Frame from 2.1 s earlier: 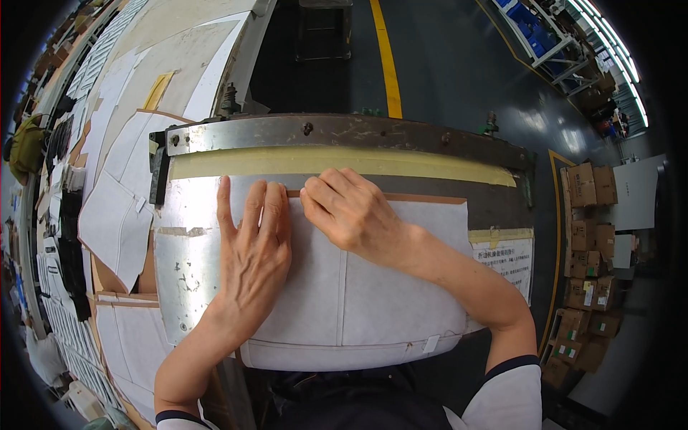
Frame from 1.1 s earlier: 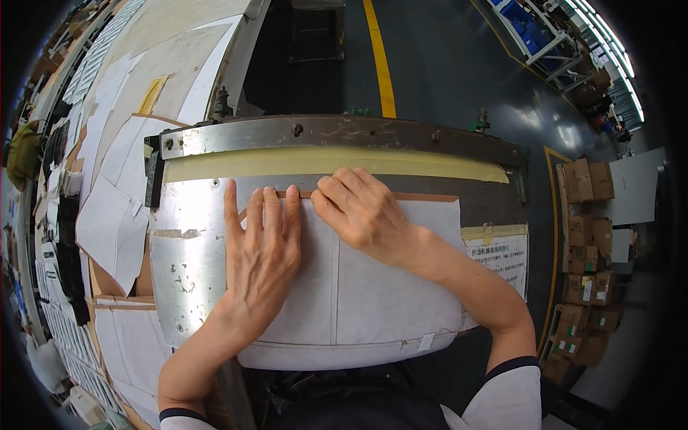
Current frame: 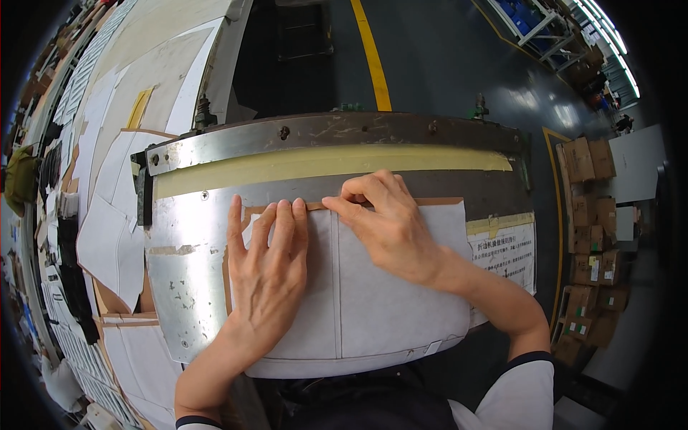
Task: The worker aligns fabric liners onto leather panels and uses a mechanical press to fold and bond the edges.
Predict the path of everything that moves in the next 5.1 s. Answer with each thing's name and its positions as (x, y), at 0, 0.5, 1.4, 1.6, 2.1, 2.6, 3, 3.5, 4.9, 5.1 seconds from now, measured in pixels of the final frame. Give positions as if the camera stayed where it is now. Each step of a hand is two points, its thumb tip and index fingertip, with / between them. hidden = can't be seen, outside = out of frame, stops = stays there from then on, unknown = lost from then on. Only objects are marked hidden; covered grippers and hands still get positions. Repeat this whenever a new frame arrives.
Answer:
brown leather panel with white liner: (348, 296) (351, 297) (350, 298) (348, 298) (348, 296) (351, 298) (342, 280) (340, 295) (405, 275) (373, 275)
left hand: (281, 247)/(300, 201) (283, 249)/(308, 202) (282, 249)/(313, 213) (282, 245)/(299, 210) (207, 249)/(194, 227) (232, 331)/(225, 318) (262, 223)/(259, 192) (233, 297)/(197, 271) (443, 189)/(494, 156) (340, 208)/(348, 164)
right hand: (349, 220)/(333, 204) (350, 220)/(326, 206) (371, 223)/(354, 206) (366, 226)/(342, 205) (402, 218)/(384, 194) (330, 207)/(315, 190) (306, 209)/(281, 195) (334, 218)/(346, 166) (394, 360)/(381, 345) (384, 373)/(368, 368)

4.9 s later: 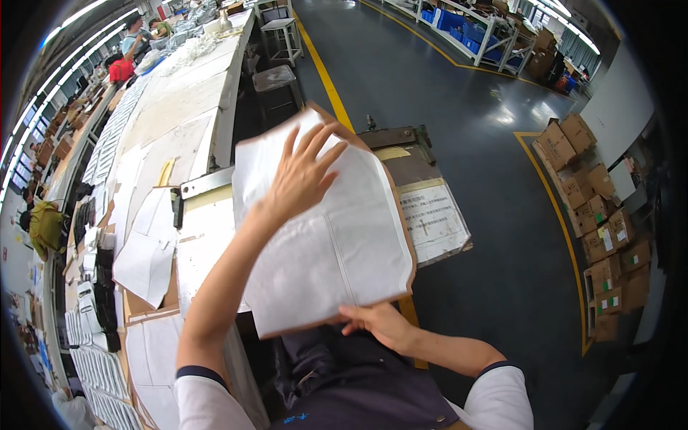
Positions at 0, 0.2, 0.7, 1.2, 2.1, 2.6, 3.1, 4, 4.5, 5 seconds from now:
brown leather panel with white liner: (320, 228) (311, 243) (309, 245) (312, 246) (314, 241) (307, 242) (301, 243) (301, 241) stops
left hand: (333, 174)/(349, 141) (287, 208)/(283, 179) (287, 204)/(278, 185) (283, 202)/(276, 182) (267, 200)/(259, 181) (278, 209)/(253, 186) (274, 203)/(257, 183) (275, 201)/(258, 180) (280, 202)/(256, 181) (283, 204)/(257, 181)
right hand: (342, 308)/(333, 302) (343, 329)/(333, 332) (324, 243)/(316, 222) (293, 206)/(290, 182) (310, 197)/(313, 173) (317, 192)/(318, 166) stops

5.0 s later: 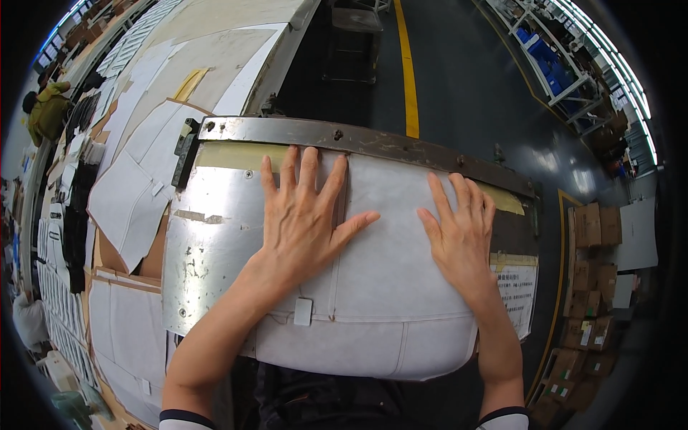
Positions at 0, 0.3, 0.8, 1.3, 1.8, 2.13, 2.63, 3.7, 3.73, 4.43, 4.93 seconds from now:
brown leather panel with white liner: (372, 271) (374, 273) (374, 274) (372, 276) (372, 274) (371, 273) (372, 275) (371, 296) (371, 300) (348, 320) (344, 317)
left hand: (369, 214)/(341, 159) (369, 202)/(337, 152) (379, 203)/(349, 151) (363, 203)/(338, 155) (349, 218)/(324, 165) (351, 222)/(326, 166) (350, 230)/(327, 174) (329, 236)/(319, 200) (328, 247)/(318, 211) (300, 282)/(288, 236) (297, 272)/(289, 225)
right hand: (421, 214)/(434, 179) (415, 211)/(427, 175) (412, 202)/(423, 169) (409, 201)/(422, 167) (410, 220)/(427, 183) (414, 219)/(433, 185) (413, 227)/(432, 193) (412, 245)/(435, 212) (412, 256)/(436, 222) (324, 240)/(313, 218) (322, 231)/(320, 217)

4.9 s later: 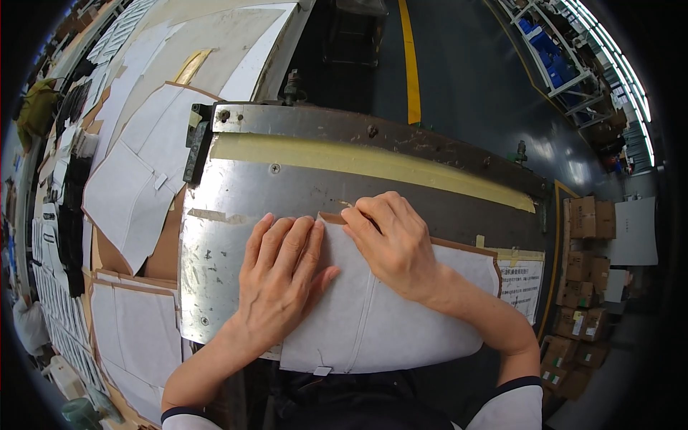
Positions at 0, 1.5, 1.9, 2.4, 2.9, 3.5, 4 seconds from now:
brown leather panel with white liner: (378, 316) (381, 316) (379, 317) (375, 316) (375, 319) (389, 317) (393, 314)
left hand: (325, 270)/(320, 224) (317, 258)/(316, 216) (315, 260)/(317, 218) (314, 261)/(316, 220) (311, 260)/(319, 221) (308, 252)/(332, 210) (304, 249)/(327, 210)
right hand: (353, 229)/(353, 216) (373, 251)/(358, 222) (363, 253)/(347, 218) (344, 250)/(334, 214) (340, 249)/(333, 217) (363, 244)/(352, 220) (441, 258)/(439, 233)

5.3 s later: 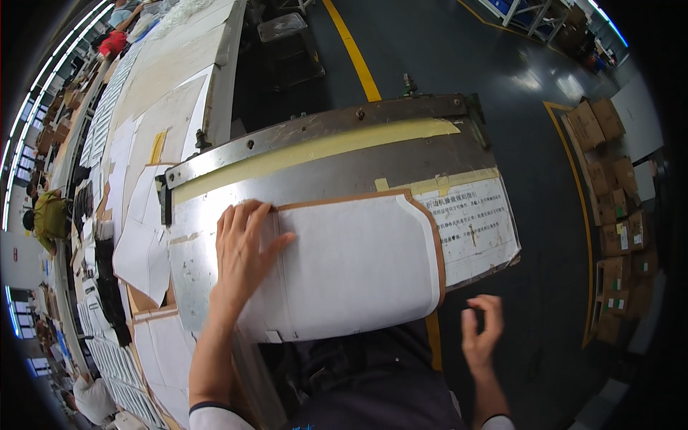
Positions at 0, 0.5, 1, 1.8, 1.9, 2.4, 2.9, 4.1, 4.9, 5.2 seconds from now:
brown leather panel with white liner: (339, 274) (348, 263) (323, 216) (331, 234) (340, 237) (337, 244) (336, 249) (231, 269) (125, 227) (150, 226)
left hand: (286, 235)/(266, 206) (250, 256)/(239, 252) (231, 326)/(225, 322) (238, 332)/(244, 332) (236, 330)/(243, 331) (211, 327)/(223, 336) (204, 334)/(214, 341) (171, 324)/(172, 317) (129, 302)/(132, 300) (147, 290)/(151, 290)
right hand: (462, 310)/(470, 295) (433, 246)/(449, 239) (341, 169)/(336, 150) (474, 242)/(477, 234) (483, 251)/(484, 243) (465, 273)/(465, 260) (457, 279)/(463, 279) (343, 227)/(342, 202) (127, 148)/(126, 138) (156, 148)/(154, 145)

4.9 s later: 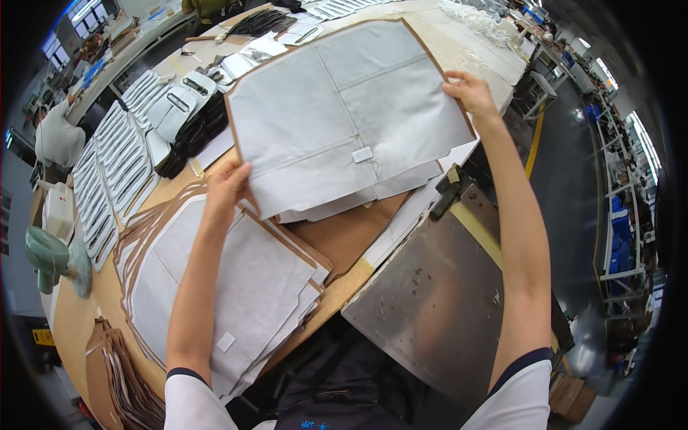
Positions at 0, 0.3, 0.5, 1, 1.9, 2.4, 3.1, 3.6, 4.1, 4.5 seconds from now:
brown leather panel with white liner: (346, 118) (346, 141) (349, 140) (336, 149) (348, 148) stops
brown leather panel with white liner: (220, 282) (220, 282) (220, 282) (220, 282) (220, 282) (224, 286) (205, 307) (387, 420) (482, 366) (496, 372)
left hand: (248, 165)/(250, 167) (271, 176)/(273, 180) (269, 177)/(271, 180) (280, 160)/(279, 161) (284, 162)/(284, 163) (256, 187)/(254, 170) (243, 360)/(228, 344) (251, 406)/(265, 405) (478, 418)/(483, 403) (501, 312)/(514, 285)
right hand: (441, 87)/(442, 78) (426, 107)/(425, 101) (430, 106)/(430, 98) (374, 182)/(374, 171) (376, 214)/(377, 205) (310, 241)/(315, 237) (297, 242)/(304, 238) (640, 264)/(627, 239) (550, 301)/(553, 299) (512, 322)/(526, 304)

